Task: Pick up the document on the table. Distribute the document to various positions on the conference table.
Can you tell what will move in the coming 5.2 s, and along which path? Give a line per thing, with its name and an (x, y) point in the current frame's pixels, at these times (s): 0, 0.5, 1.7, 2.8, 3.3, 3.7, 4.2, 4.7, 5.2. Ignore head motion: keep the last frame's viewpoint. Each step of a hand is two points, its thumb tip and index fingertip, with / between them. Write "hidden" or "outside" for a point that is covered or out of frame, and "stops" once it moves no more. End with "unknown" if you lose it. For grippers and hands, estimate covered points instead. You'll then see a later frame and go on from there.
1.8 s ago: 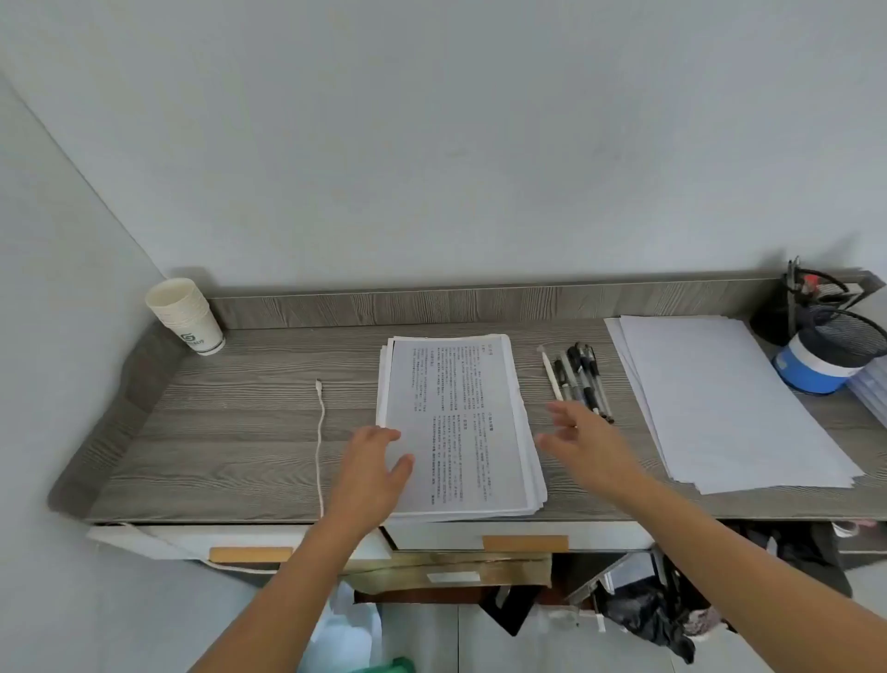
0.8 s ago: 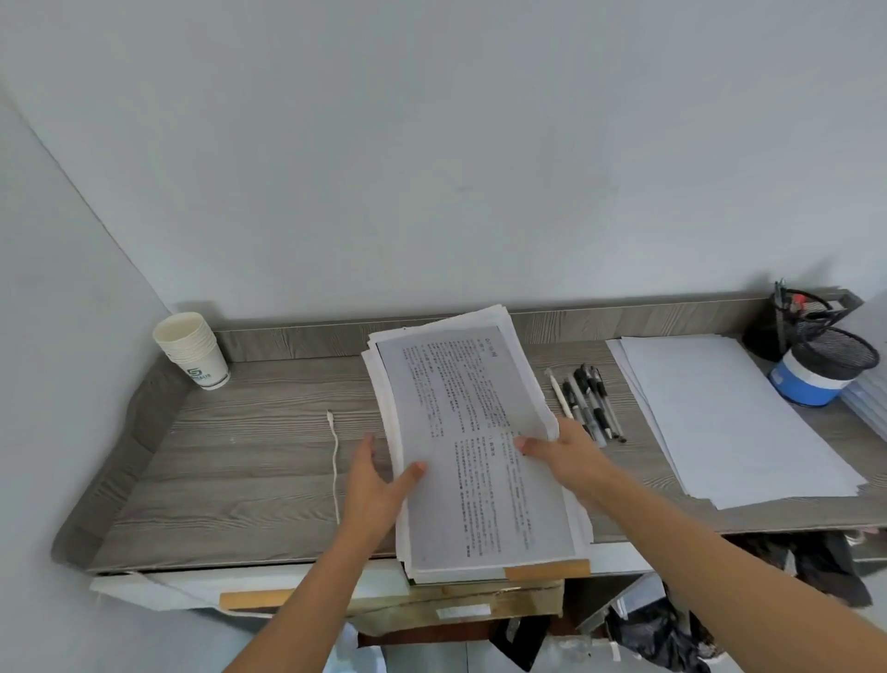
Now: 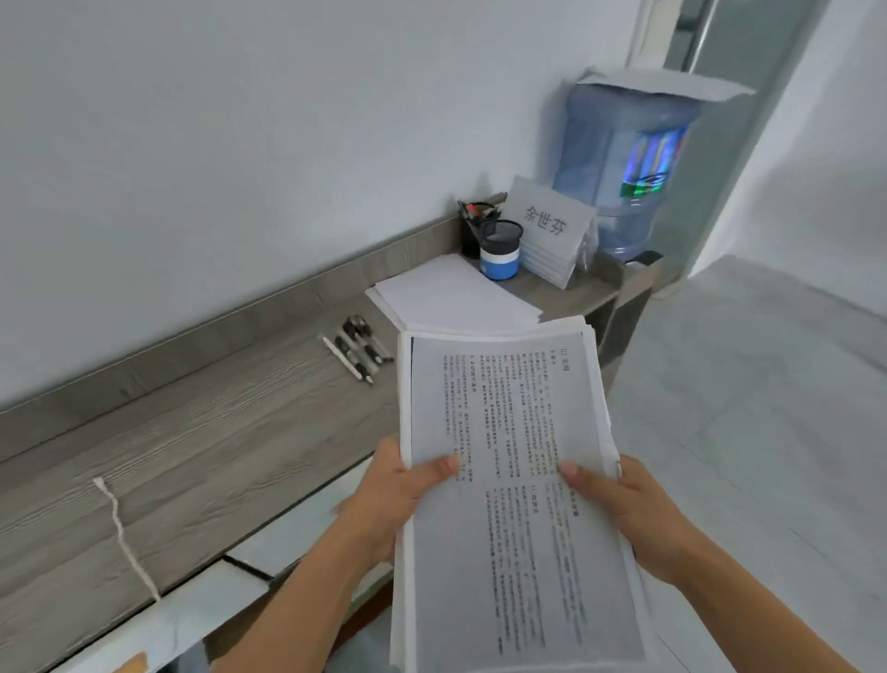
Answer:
stack of printed documents: (516, 497) outside hidden hidden hidden hidden hidden hidden hidden
left hand: (465, 462)/(454, 441) (854, 557)/(834, 539) unknown
right hand: (567, 468)/(548, 466) outside unknown

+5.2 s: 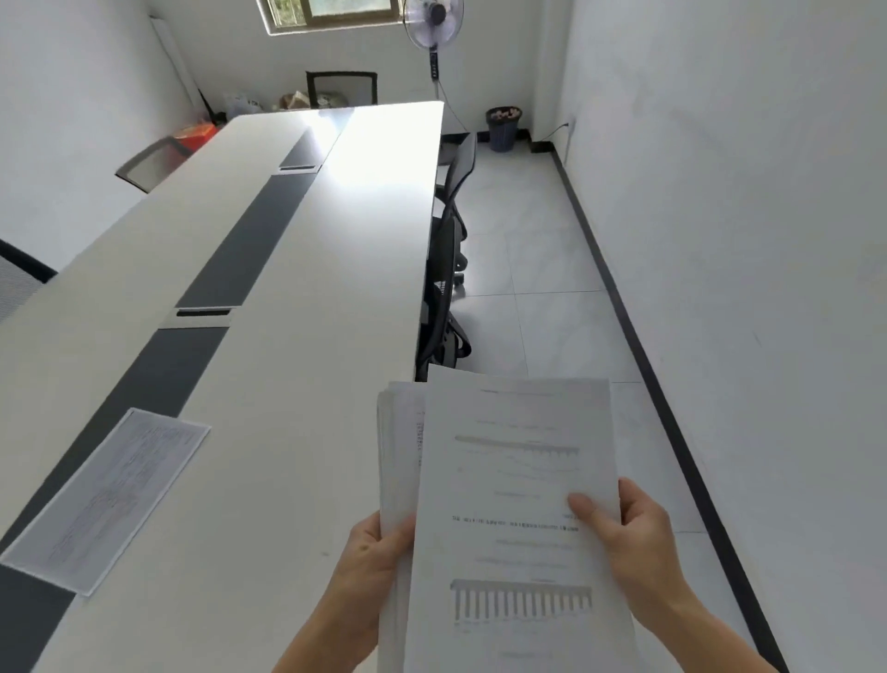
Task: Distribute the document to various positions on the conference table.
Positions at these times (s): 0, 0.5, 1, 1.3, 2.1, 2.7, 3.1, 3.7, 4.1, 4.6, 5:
stack of printed documents: (506, 527) (565, 320) (529, 190) (493, 202) (387, 264) (376, 233) (393, 195) (497, 118) (509, 101) (461, 66) (461, 72)
bar chart document: hidden hidden (581, 238) (536, 222) (363, 287) (320, 315) stops
left hand: (431, 519)/(446, 519) (508, 277)/(522, 305) (541, 194)/(542, 203) (485, 194)/(488, 197) (366, 267)/(364, 268) (353, 234)/(351, 238) (368, 169)/(368, 177) (466, 100)/(474, 115) (487, 90)/(491, 101) (465, 67)/(473, 78) (457, 67)/(460, 73)
right hand: (573, 496)/(576, 490) (641, 305)/(640, 306) (618, 201)/(610, 204) (552, 183)/(546, 190) (373, 246)/(363, 251) (354, 248)/(351, 254) (403, 194)/(403, 209) (511, 112)/(510, 118) (530, 95)/(532, 102) (510, 76)/(510, 84) (491, 83)/(492, 85)

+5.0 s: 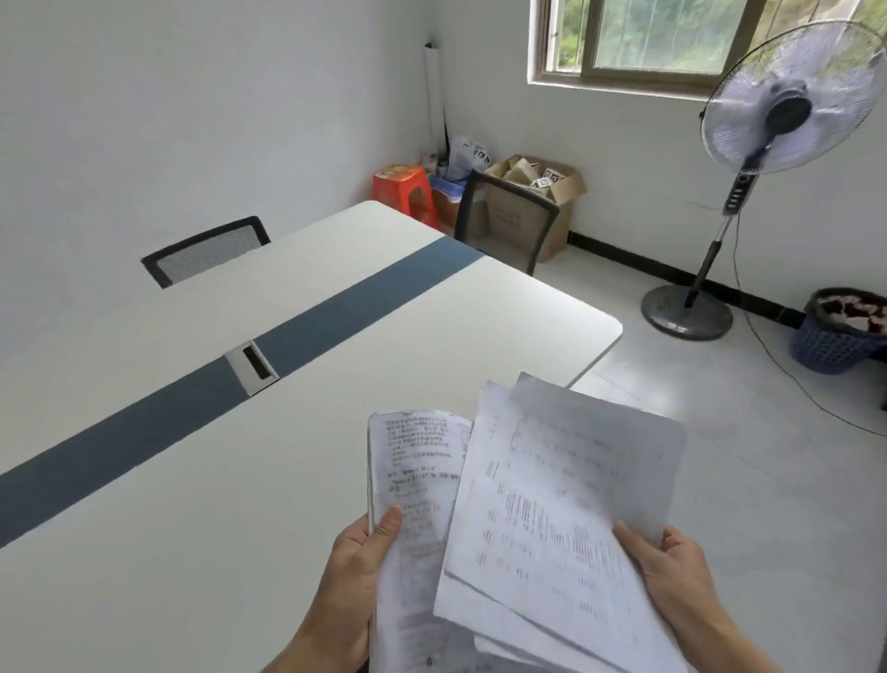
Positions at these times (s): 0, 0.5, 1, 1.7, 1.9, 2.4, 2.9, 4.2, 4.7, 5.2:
stack of printed documents: (416, 534) (295, 633) (148, 666) (302, 469) (411, 428) (676, 335) (730, 252) (610, 122) (540, 121) (513, 133)
document with data tables: (565, 525) (444, 439) (311, 475) (322, 447) stops
left hand: (405, 515)/(432, 515) (228, 633)/(248, 623) outside/(103, 670) (257, 457)/(282, 453) (372, 398)/(389, 398) (626, 307)/(634, 316) (675, 223)/(687, 236) (591, 102)/(581, 128) (529, 112)/(531, 117) (521, 121)/(521, 124)
right hand: (613, 527)/(615, 532) (476, 421)/(479, 426) (340, 450)/(332, 450) (372, 428)/(373, 447) (451, 411)/(446, 428) (713, 327)/(702, 337) (774, 240)/(773, 244) (627, 118)/(626, 122) (546, 120)/(545, 126) (502, 138)/(506, 142)

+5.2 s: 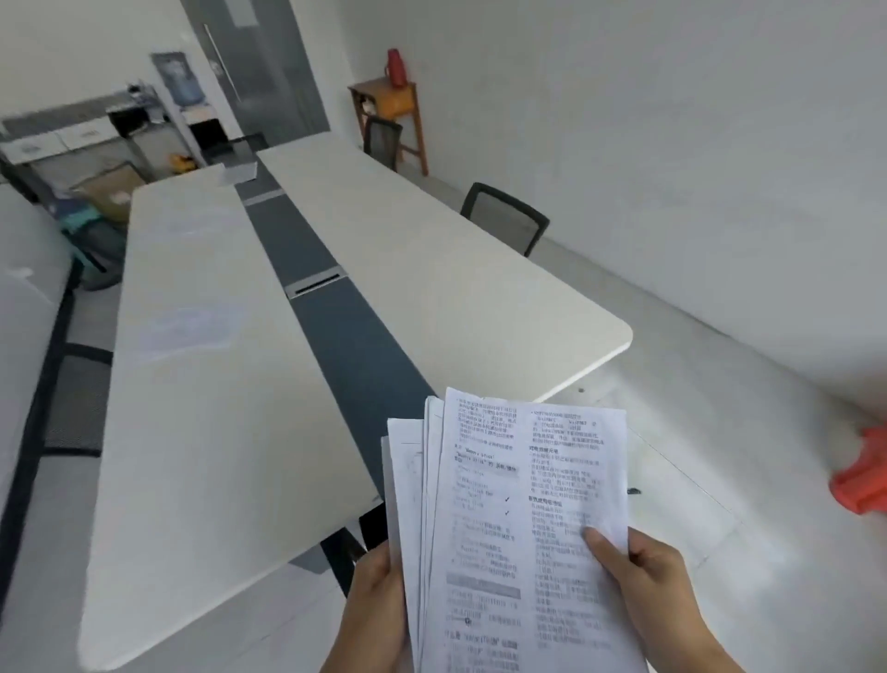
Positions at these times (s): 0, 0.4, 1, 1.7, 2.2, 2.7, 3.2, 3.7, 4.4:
stack of printed documents: (510, 538) (380, 446) (208, 502) (295, 436) (627, 410) (777, 338) (745, 189) (692, 152) (550, 146)
document with grid of boxes: hidden hidden hidden hidden hidden hidden (788, 242) (721, 175) (575, 160)
left hand: (440, 528)/(466, 541) (286, 437)/(313, 427) (172, 499)/(152, 472) (272, 425)/(229, 389) (562, 376)/(585, 391) (747, 302)/(753, 317) (746, 175)/(761, 188) (689, 144)/(701, 151) (550, 145)/(554, 147)
right hand: (586, 533)/(577, 547) (446, 420)/(443, 434) (377, 383)/(371, 390) (378, 400)/(377, 422) (671, 400)/(655, 407) (847, 349)/(837, 348) (826, 224)/(815, 229) (741, 159)/(734, 163) (583, 139)/(584, 146)

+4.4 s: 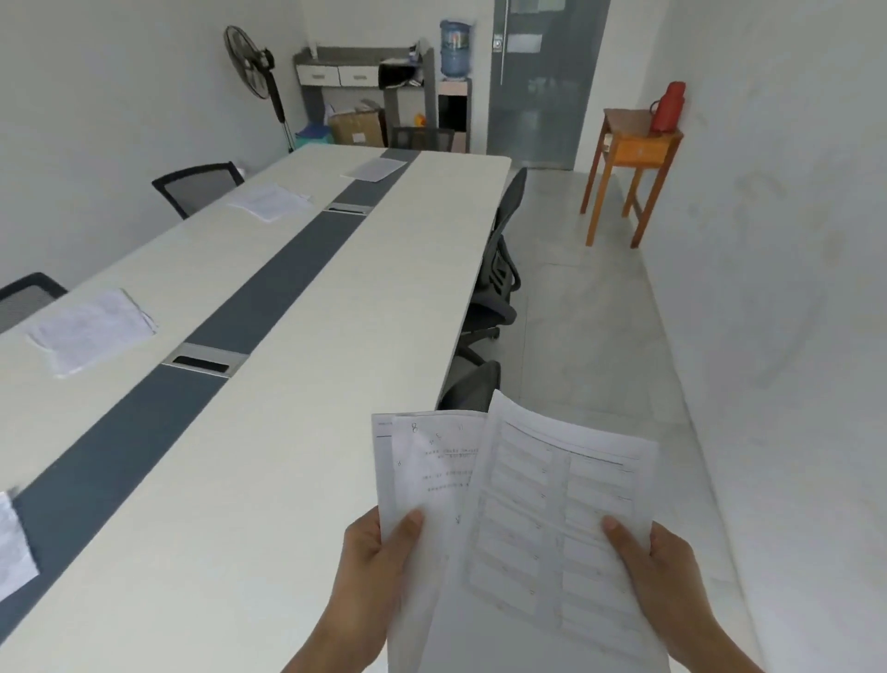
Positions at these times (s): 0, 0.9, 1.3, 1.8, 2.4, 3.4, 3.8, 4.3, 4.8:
stack of printed documents: (423, 513) (249, 597) (190, 580) (247, 467) (519, 339) (574, 186) (527, 177) (449, 180) (420, 216)
document with grid of boxes: (552, 541) (355, 449) (278, 477) (284, 446) (284, 446) hidden hidden hidden hidden
left hand: (418, 514)/(440, 519) (196, 616)/(215, 612) (104, 601)/(127, 591) (173, 456)/(196, 454) (442, 335)/(454, 338) (546, 200)/(545, 208) (504, 195)/(505, 198) (461, 213)/(465, 217) (424, 226)/(427, 226)
right hand: (606, 516)/(600, 532) (359, 413)/(358, 417) (297, 433)/(295, 436) (297, 457)/(303, 461) (543, 330)/(535, 346) (587, 218)/(577, 224) (542, 190)/(535, 190) (464, 191)/(464, 195) (442, 226)/(443, 229)

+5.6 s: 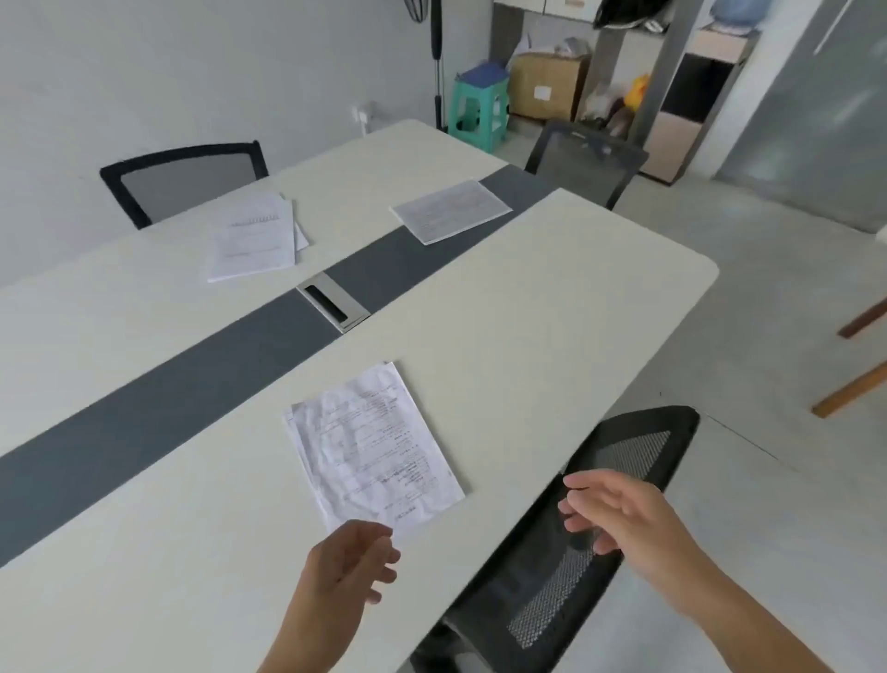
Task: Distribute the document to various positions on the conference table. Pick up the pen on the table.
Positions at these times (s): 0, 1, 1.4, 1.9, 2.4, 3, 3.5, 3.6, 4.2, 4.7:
left hand: (390, 544)/(393, 544) (861, 465)/(870, 465) outside outside (796, 113)/(799, 113) (710, 43)/(712, 43) (625, 30)/(625, 31) (611, 18)/(612, 20) outside outside
right hand: (570, 496)/(562, 488) outside outside outside outside (787, 47)/(782, 46) (685, 22)/(681, 22) (669, 14)/(665, 14) outside outside

